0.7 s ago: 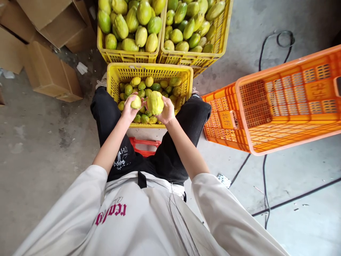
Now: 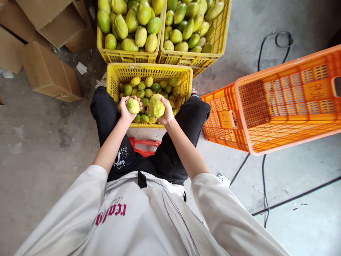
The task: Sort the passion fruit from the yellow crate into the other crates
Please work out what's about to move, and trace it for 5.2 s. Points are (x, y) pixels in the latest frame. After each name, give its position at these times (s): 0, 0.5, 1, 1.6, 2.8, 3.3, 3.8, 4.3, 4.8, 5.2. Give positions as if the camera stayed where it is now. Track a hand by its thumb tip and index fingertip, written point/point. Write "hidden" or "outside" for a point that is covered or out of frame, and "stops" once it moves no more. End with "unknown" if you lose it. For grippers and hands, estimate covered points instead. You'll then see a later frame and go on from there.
large bumpy yellow-green fruit: (157, 106) (155, 105) (161, 104) (161, 108) hidden (129, 23) (132, 19) stops
green-yellow oval fruit: (133, 106) (135, 107) (134, 106) (134, 104) (132, 105) (131, 103) (133, 108) (169, 44) (177, 43) (177, 43)
right hand: (160, 93)/(155, 95) (164, 91)/(154, 93) (167, 90)/(159, 92) (167, 90)/(157, 96) unknown

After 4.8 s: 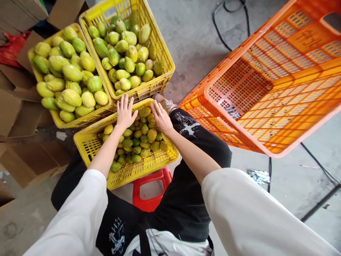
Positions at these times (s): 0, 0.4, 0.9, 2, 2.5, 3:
pale yellow fruit: hidden hidden hidden (124, 153) (106, 148) (96, 140)
left hand: (139, 110)/(133, 97) (115, 144)/(114, 129) (138, 149)/(127, 135) (127, 158)/(127, 147) (108, 156)/(110, 142) (89, 132)/(98, 129)
right hand: (158, 115)/(150, 103) (159, 117)/(151, 104) (160, 118)/(152, 107) (157, 117)/(152, 107) (153, 122)/(145, 115) (148, 121)/(146, 111)

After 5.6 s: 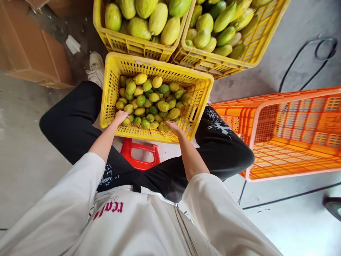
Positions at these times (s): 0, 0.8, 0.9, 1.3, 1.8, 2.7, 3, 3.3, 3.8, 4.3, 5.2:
yellow fruit with a green side: (125, 121) (133, 110) (133, 113) (130, 129) (132, 131) (129, 129) (132, 127) (128, 124) (127, 126) (136, 127) (133, 127)
small yellow fruit: (166, 127) (163, 115) (162, 113) (162, 122) (166, 129) (160, 133) (160, 131) (160, 130) (160, 132) (162, 129) (163, 131)
left hand: (129, 112)/(129, 117) (136, 113)/(132, 109) unknown
right hand: (161, 121)/(163, 125) (162, 104)/(162, 109) (163, 102)/(163, 106) (169, 121)/(166, 114) (172, 124)/(164, 124) (160, 131)/(161, 128) (161, 132)/(164, 129) (159, 133)/(164, 126) (159, 129)/(165, 127) (165, 124)/(161, 125) (166, 122)/(164, 124)

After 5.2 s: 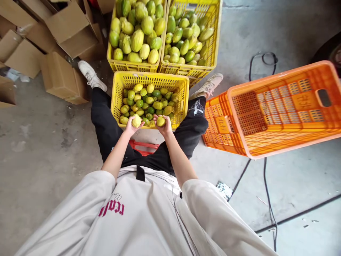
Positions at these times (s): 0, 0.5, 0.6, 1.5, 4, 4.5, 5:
small yellow fruit: (161, 122) (158, 119) (157, 119) (160, 117) (155, 121) (157, 122) (154, 120)
right hand: (162, 114)/(161, 115) (163, 117)/(161, 115) (161, 116)/(160, 115) (163, 112)/(161, 114) (156, 117)/(156, 116) stops

